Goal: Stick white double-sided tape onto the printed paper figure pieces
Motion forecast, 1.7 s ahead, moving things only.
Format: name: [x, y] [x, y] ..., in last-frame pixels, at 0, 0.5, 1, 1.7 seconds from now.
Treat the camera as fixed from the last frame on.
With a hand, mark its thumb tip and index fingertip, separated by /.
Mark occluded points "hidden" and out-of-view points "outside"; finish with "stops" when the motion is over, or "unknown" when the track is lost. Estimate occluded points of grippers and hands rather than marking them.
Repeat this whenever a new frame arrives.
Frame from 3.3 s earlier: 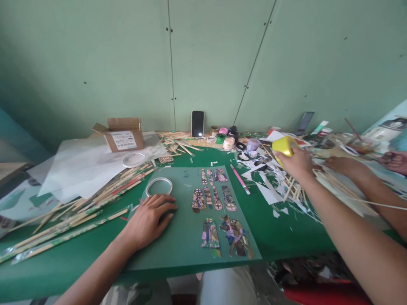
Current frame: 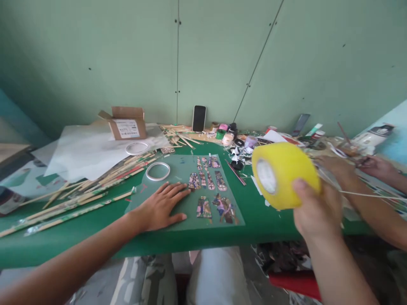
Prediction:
large yellowish tape roll: [285, 175] [209, 173] [184, 183] [182, 181]
thin white double-sided tape roll: [158, 171] [158, 171] [151, 165] [156, 166]
left hand: [187, 215]/[191, 191] [180, 191]/[181, 173] [152, 171]/[152, 172] [157, 174]/[156, 175]
right hand: [288, 177]/[283, 174] [199, 192]/[204, 183] [170, 205]/[178, 191] [242, 177]/[240, 173]

